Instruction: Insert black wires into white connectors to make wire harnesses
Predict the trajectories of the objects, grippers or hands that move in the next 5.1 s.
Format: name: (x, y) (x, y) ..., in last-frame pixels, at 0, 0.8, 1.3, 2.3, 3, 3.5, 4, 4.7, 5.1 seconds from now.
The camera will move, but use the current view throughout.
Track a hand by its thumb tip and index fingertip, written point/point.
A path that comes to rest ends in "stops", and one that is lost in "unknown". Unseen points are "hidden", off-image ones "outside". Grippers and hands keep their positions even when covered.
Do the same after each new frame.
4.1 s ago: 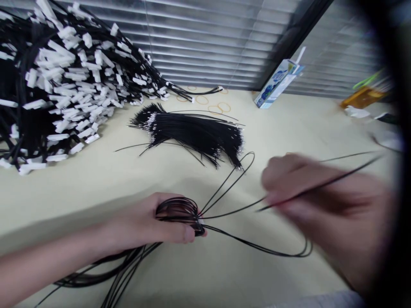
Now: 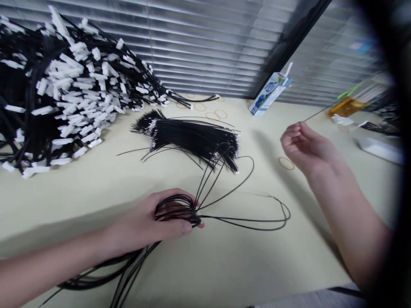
long black wire harness with white connector: (162, 210) (165, 219) (165, 219) (163, 213) (163, 213) (163, 214) stops
single black wire: (318, 112) (242, 196) (241, 200) hidden hidden hidden hidden hidden hidden
single black wire: hidden hidden hidden hidden (242, 161) (267, 121) (264, 198) (262, 235) (266, 240)
left hand: (197, 225)/(195, 206) (198, 235)/(200, 215) (196, 236)/(199, 214) (197, 227)/(196, 210) (197, 227)/(197, 209) (196, 227)/(197, 209) (198, 233)/(198, 213) stops
right hand: (299, 117)/(296, 133) (208, 217)/(204, 217) (208, 219)/(203, 218) (236, 163)/(234, 163) (247, 156)/(244, 157) (290, 129)/(288, 132) (263, 179)/(250, 181) (213, 223)/(201, 224) (214, 219)/(206, 220)

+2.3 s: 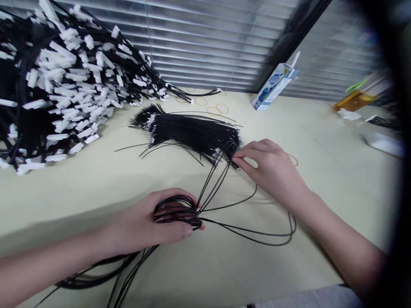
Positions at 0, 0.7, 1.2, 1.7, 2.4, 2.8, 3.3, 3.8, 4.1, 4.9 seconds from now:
single black wire: hidden (244, 157) (270, 115) (269, 195) (265, 234) (270, 240) (266, 221) (267, 211) (267, 215) (282, 248)
right hand: (238, 159)/(235, 159) (249, 152)/(246, 152) (294, 123)/(291, 126) (268, 175)/(253, 177) (214, 221)/(201, 222) (215, 217)/(206, 218) (216, 220)/(204, 215) (214, 209)/(208, 208) (216, 210)/(208, 210) (220, 212)/(210, 213)

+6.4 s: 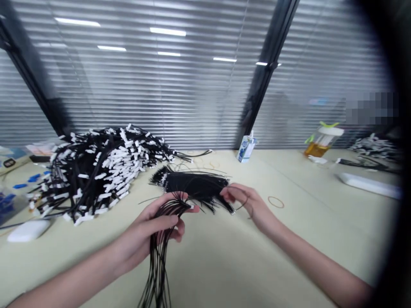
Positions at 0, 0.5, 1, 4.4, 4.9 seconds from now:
long black wire harness with white connector: (162, 231) (162, 221) (164, 207) (300, 199) (300, 199)
left hand: (181, 217)/(185, 198) (173, 214)/(167, 213) (149, 187)/(159, 174) unknown
right hand: (232, 186)/(225, 193) (186, 184)/(175, 193) (167, 170)/(171, 183) (223, 241)/(213, 247) (222, 242)/(212, 247)

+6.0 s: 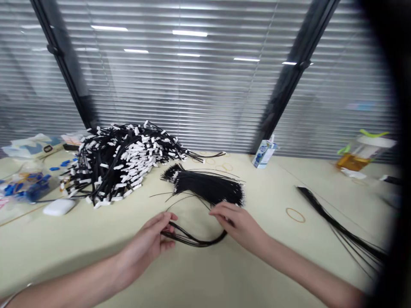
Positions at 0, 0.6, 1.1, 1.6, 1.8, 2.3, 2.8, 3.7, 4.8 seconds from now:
black wire harness with white connectors at both ends: (205, 244) (205, 246) (218, 224) (214, 229) (211, 230) (210, 229) (211, 233) (213, 257) (174, 256)
single black wire: (184, 198) (160, 211) (172, 248) (178, 259) (178, 265) (176, 264) (173, 263) (211, 239) hidden
single black wire: hidden hidden (180, 193) (180, 193) (180, 193) (180, 193) (180, 193) (166, 198) (166, 226)
left hand: (172, 214)/(176, 219) (167, 240)/(173, 234) (169, 246)/(171, 237) (167, 256)/(169, 244) (167, 260)/(168, 249) (165, 260)/(168, 248) (167, 264)/(169, 252) (176, 264)/(177, 259) (165, 250)/(165, 242)
right hand: (217, 215)/(208, 215) (160, 209)/(163, 208) (174, 244)/(171, 246) (188, 264)/(182, 261) (189, 265)/(182, 262) (185, 259)/(182, 262) (187, 258)/(181, 264) (170, 196)/(172, 199) (187, 254)/(179, 251)

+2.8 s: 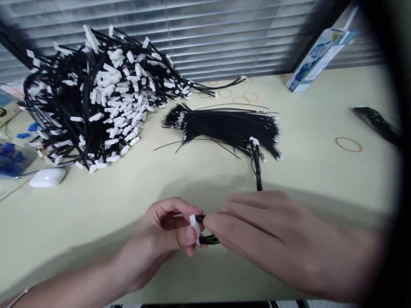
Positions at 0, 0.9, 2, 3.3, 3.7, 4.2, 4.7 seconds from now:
black wire harness with white connectors at both ends: (259, 187) (264, 216) (204, 222) (239, 217) (252, 206) (242, 206) (211, 222)
single black wire: (202, 223) (245, 188) hidden hidden hidden hidden hidden
single black wire: (205, 139) (175, 149) (196, 208) (219, 154) (219, 175) (206, 195) (220, 164)
single black wire: (167, 145) (167, 145) (167, 145) (167, 145) (166, 144) (151, 173) (204, 206)
left hand: (197, 233)/(196, 218) (209, 229)/(207, 218) (189, 216)/(187, 205) (205, 220)/(201, 212) (206, 221)/(202, 212) (198, 215)/(195, 204) (192, 219)/(190, 206)
right hand: (236, 238)/(218, 233) (179, 146)/(181, 149) (223, 216)/(215, 221) (199, 187)/(214, 198) (172, 143)/(173, 144) (166, 168)/(165, 171) (227, 212)/(211, 209)

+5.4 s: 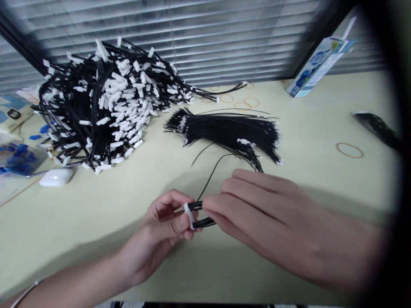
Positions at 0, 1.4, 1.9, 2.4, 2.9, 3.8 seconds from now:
black wire harness with white connectors at both ends: (209, 222) (258, 219) (252, 212) (229, 220) (206, 222) (205, 223)
single black wire: (216, 167) (224, 185) (210, 188) (219, 171) stops
single black wire: (204, 150) (201, 164) (210, 178) (311, 159) (276, 157) (262, 175)
left hand: (190, 217)/(188, 208) (207, 229)/(205, 219) (194, 218)/(193, 207) (195, 218)/(193, 207) (189, 219)/(189, 207) (190, 218)/(190, 209)
right hand: (219, 217)/(208, 209) (204, 160)/(204, 162) (225, 174)/(217, 174) (230, 215)/(221, 215) (224, 227)/(216, 219) (222, 225)/(213, 215)

